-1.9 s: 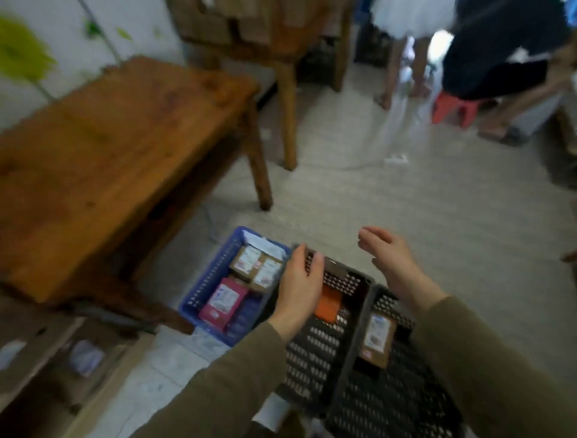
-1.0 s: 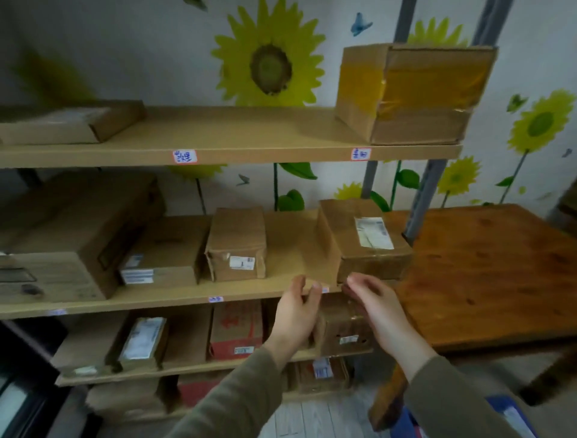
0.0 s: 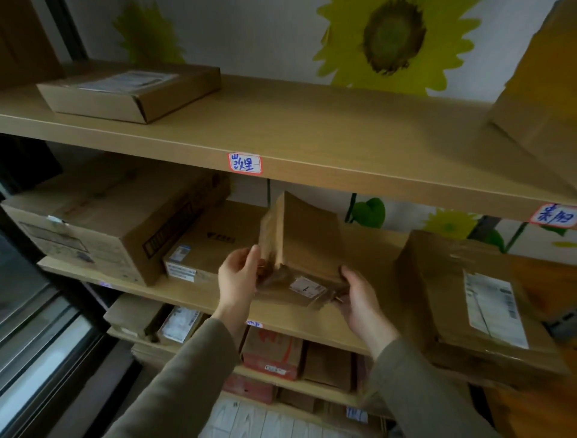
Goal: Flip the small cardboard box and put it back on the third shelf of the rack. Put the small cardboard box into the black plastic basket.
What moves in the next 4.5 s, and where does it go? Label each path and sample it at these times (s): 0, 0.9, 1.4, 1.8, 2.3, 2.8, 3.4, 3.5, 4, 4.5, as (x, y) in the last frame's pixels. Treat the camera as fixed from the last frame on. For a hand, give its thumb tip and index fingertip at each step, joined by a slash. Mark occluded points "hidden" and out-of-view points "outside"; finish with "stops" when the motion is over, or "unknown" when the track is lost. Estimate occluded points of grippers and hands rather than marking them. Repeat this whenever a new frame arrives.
small brown cardboard box with taped end: (302, 250) (307, 243) (293, 250) (297, 261) (323, 269) (324, 269) (309, 260) stops
flat cardboard box with blue-and-white label: (214, 242) (214, 242) (214, 242) (214, 242) (214, 242) (214, 242) (214, 242) (221, 242) (232, 235) (200, 218)
left hand: (257, 246)/(257, 250) (274, 257)/(253, 246) (260, 265)/(261, 258) (267, 270)/(264, 267) (291, 267)/(297, 267) (254, 254)/(248, 244) (190, 255)/(182, 238) (187, 248)/(182, 237) (188, 227)/(188, 225) (171, 229)/(187, 222)
right hand: (340, 268)/(335, 267) (339, 263)/(320, 261) (327, 281)/(329, 266) (328, 268)/(317, 274) (350, 268)/(341, 275) (347, 232)/(343, 235) (235, 255)/(254, 247) (244, 257)/(260, 247) (257, 248)/(272, 234) (169, 218)/(206, 210)

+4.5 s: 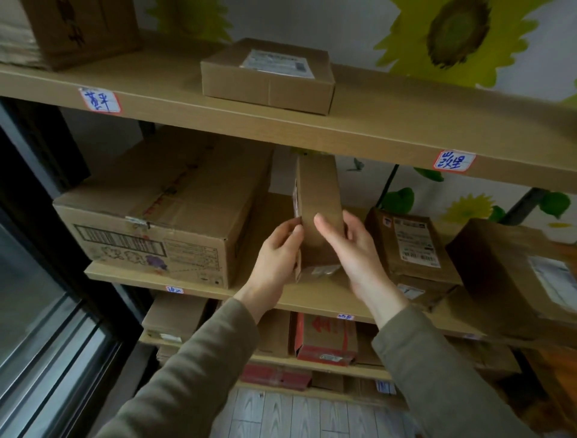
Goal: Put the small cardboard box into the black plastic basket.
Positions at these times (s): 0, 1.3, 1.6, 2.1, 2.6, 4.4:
flat cardboard box with blue-and-white label: (317, 215) (334, 249) (349, 312) outside hidden outside
left hand: (304, 229)/(305, 219) (287, 243)/(278, 242) (311, 278)/(308, 276) outside outside outside
right hand: (314, 217)/(326, 207) (390, 273)/(373, 260) (406, 365)/(404, 351) outside unknown

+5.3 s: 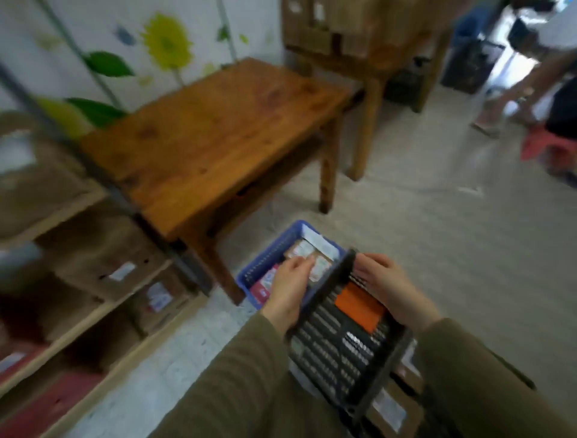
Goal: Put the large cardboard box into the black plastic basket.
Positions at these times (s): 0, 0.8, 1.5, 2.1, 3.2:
left hand: (316, 258)/(323, 263) outside unknown
right hand: (352, 257)/(349, 261) outside outside outside unknown

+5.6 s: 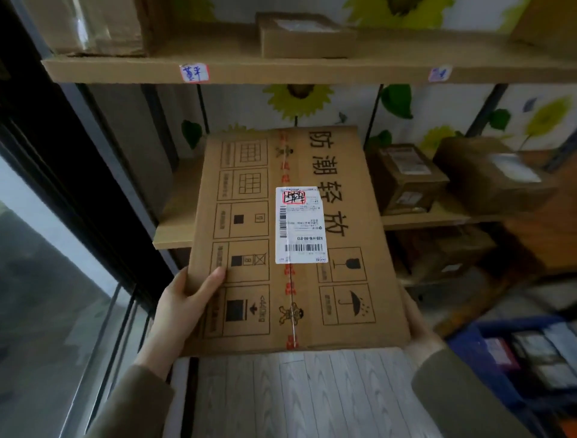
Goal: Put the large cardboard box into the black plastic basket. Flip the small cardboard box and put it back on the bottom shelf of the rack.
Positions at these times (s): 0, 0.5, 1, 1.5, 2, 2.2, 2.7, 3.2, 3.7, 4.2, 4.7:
large printed cardboard box: (293, 239) (433, 317) outside outside outside outside outside outside outside outside outside
left hand: (223, 272)/(208, 267) (357, 317)/(345, 294) outside outside outside outside outside outside outside outside outside

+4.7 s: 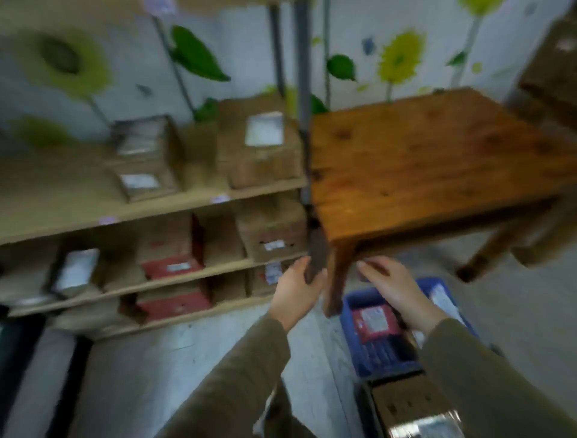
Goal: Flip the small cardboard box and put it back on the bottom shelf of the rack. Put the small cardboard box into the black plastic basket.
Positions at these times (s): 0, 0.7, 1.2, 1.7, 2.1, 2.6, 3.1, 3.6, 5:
small cardboard box with white label and red stamp: (27, 274) (27, 274) (27, 274) (27, 274) (24, 277) outside outside outside (146, 370)
left hand: (326, 268)/(318, 257) outside outside outside outside outside outside outside (123, 354)/(145, 351)
right hand: (358, 263)/(356, 264) (10, 293)/(31, 291) outside/(9, 284) (10, 293)/(32, 288) (23, 293)/(46, 288) outside/(5, 292) outside outside (139, 408)/(168, 410)

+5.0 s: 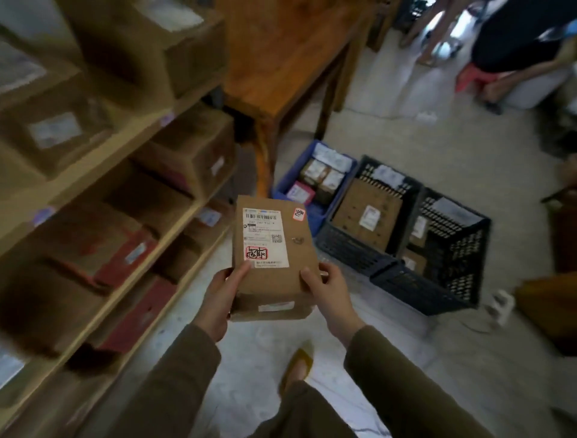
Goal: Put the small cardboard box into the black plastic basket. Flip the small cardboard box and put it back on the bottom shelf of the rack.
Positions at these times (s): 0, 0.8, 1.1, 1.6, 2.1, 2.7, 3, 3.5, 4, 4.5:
small cardboard box with white label and red stamp: (272, 257) (415, 173) (477, 180) (488, 223) (456, 237) (460, 229) (460, 229) (460, 229) hidden hidden
left hand: (250, 259)/(248, 260) (406, 168)/(393, 176) (471, 174)/(452, 181) (480, 220)/(470, 224) (444, 240)/(440, 240) (452, 227)/(446, 228) (477, 173)/(473, 177) (478, 72)/(482, 80) (280, 194)/(272, 207) (46, 365)/(62, 359)
right hand: (304, 264)/(312, 259) (433, 186)/(435, 193) (489, 198)/(487, 205) (498, 236)/(492, 244) (458, 255)/(455, 253) (464, 243)/(460, 246) (494, 181)/(489, 185) (487, 70)/(491, 72) (289, 140)/(277, 149) (73, 283)/(85, 282)

